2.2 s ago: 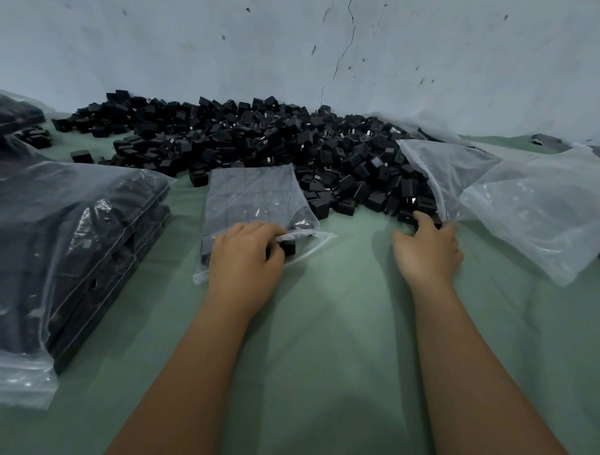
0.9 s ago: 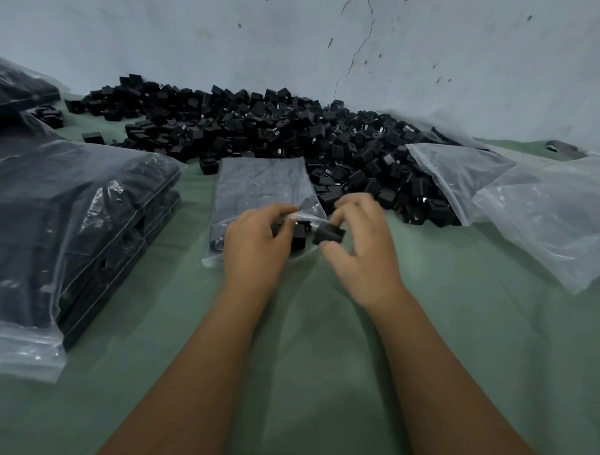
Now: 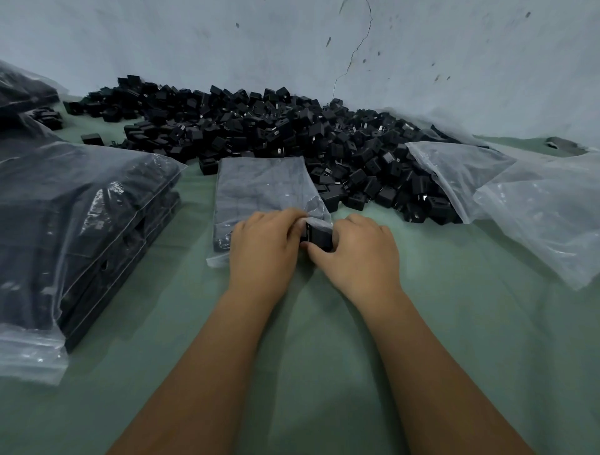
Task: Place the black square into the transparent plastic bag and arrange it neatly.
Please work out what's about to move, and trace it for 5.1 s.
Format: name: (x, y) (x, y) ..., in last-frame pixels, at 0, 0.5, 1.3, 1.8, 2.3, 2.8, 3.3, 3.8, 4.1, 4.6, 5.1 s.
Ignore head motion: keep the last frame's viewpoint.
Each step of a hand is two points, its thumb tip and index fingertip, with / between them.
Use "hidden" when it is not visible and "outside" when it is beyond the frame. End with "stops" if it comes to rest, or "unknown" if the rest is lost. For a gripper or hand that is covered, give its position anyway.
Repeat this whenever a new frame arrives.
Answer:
transparent zip bag of black squares: (266, 202) (266, 202) (267, 203) (266, 203) (267, 202) (278, 214) (277, 214) (277, 215) (277, 214) (276, 212) (271, 207)
small black square piece: hidden hidden hidden hidden hidden hidden (410, 214) (385, 216) (373, 222) (390, 226) (314, 253)
left hand: (299, 216)/(303, 214) (297, 214)/(305, 212) (300, 225)/(305, 219) (288, 237)/(297, 228) (297, 232)/(305, 224) (319, 240)/(323, 239) (319, 241)/(325, 237) (323, 240)/(325, 236) (323, 240)/(323, 237) (318, 241)/(323, 232) (273, 226)/(277, 222)
right hand: (304, 242)/(336, 244) (310, 247)/(315, 234) (327, 242)/(336, 230) (326, 240)/(327, 231) (321, 239)/(315, 224) (399, 226)/(398, 204) (386, 226)/(398, 204) (381, 217)/(384, 204) (385, 227)/(384, 232) (374, 213)/(372, 222) (307, 248)/(316, 260)

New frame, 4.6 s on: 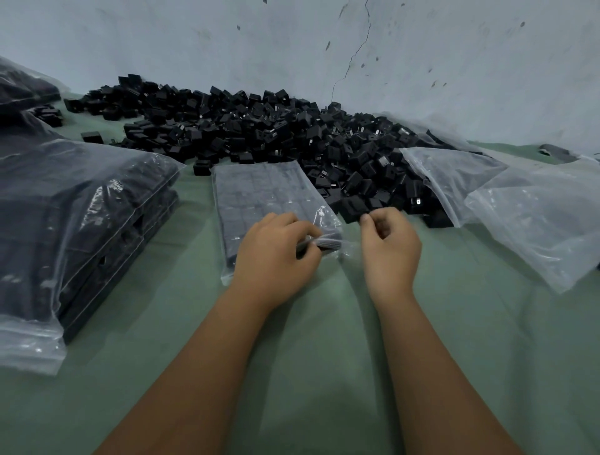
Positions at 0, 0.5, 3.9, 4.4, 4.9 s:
small black square piece: (382, 228) (307, 253) hidden hidden hidden
small black square piece: hidden hidden hidden (374, 214) (362, 217)
left hand: (312, 241)/(317, 233) (268, 226)/(272, 222) (271, 220)/(276, 224) (270, 224)/(277, 231) (269, 225)/(277, 230)
right hand: (367, 215)/(365, 224) (301, 248)/(309, 259) (329, 208)/(336, 237) (360, 226)/(365, 208) (374, 224)/(360, 216)

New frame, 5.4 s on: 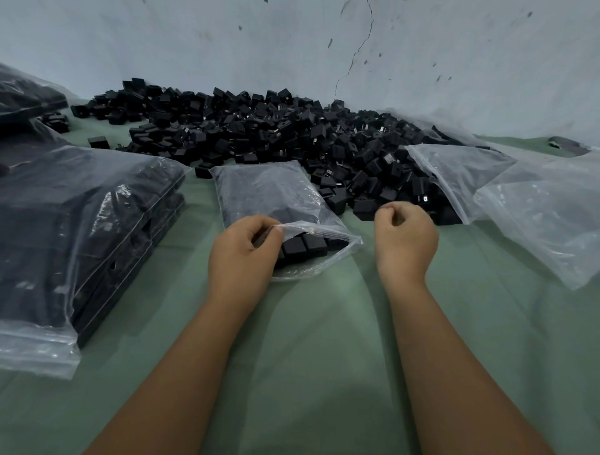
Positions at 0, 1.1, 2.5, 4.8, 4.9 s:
transparent zip bag of black squares: (277, 213) (272, 207) (273, 210) (266, 204) (267, 204)
small black square piece: (397, 218) (284, 233) (287, 237) hidden hidden
left hand: (277, 226)/(285, 234) (269, 211)/(271, 201) (270, 231)/(270, 220) (270, 217)/(274, 216) (270, 216)/(274, 216)
right hand: (391, 212)/(378, 218) (291, 240)/(292, 247) (304, 236)/(301, 242) (267, 233)/(263, 231) (270, 232)/(261, 228)

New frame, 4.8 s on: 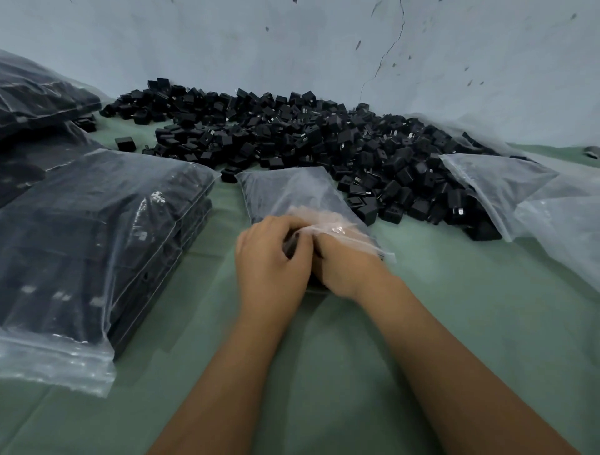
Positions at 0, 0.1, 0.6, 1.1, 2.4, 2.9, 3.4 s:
small black square piece: hidden hidden hidden (405, 226) (387, 235) (389, 234) (407, 239)
left hand: (306, 230)/(310, 229) (306, 229)/(310, 229) (298, 233)/(307, 240) (298, 233)/(306, 241) (297, 231)/(293, 247) (312, 235)/(316, 245) (305, 235)/(308, 239)
right hand: (298, 244)/(292, 241) (304, 245)/(293, 240) (401, 201)/(394, 181) (389, 224)/(389, 217) (397, 241)/(379, 233) (404, 237)/(387, 232) (413, 248)/(415, 255)

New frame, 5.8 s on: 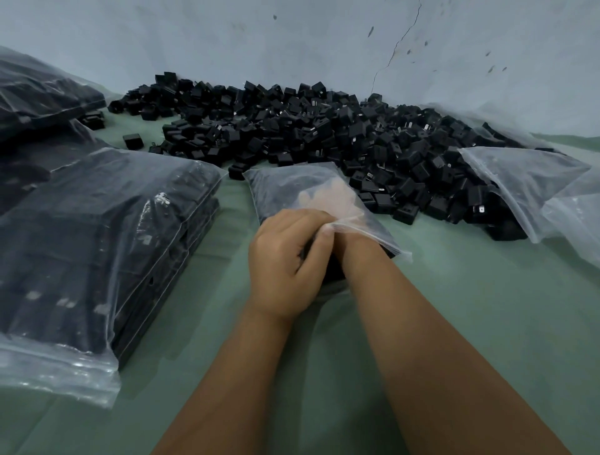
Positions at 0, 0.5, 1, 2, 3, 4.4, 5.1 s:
handful of black square pieces: hidden (379, 197) (395, 210) (416, 228) (444, 247) stops
small black square piece: hidden hidden hidden hidden (420, 260) (337, 247) (342, 250)
left hand: (318, 218)/(330, 221) (314, 215)/(326, 222) (309, 214)/(316, 234) (315, 219)/(309, 245) (310, 221)/(317, 241) (317, 225)/(328, 214) (328, 225)/(339, 234)

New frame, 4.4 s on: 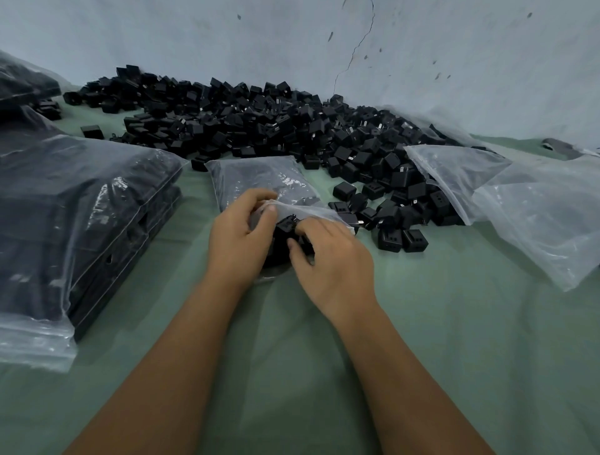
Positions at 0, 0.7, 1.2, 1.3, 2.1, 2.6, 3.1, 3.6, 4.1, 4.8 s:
left hand: (270, 207)/(280, 198) (279, 207)/(291, 215) (277, 206)/(292, 214) (276, 205)/(286, 212) (280, 208)/(286, 202) (277, 206)/(284, 214) (273, 205)/(284, 209) (275, 217)/(282, 197) (272, 218)/(281, 198) (276, 223)/(285, 199)
right hand: (293, 238)/(300, 237) (297, 242)/(296, 227) (294, 240)/(289, 242) (292, 239)/(286, 232) unknown

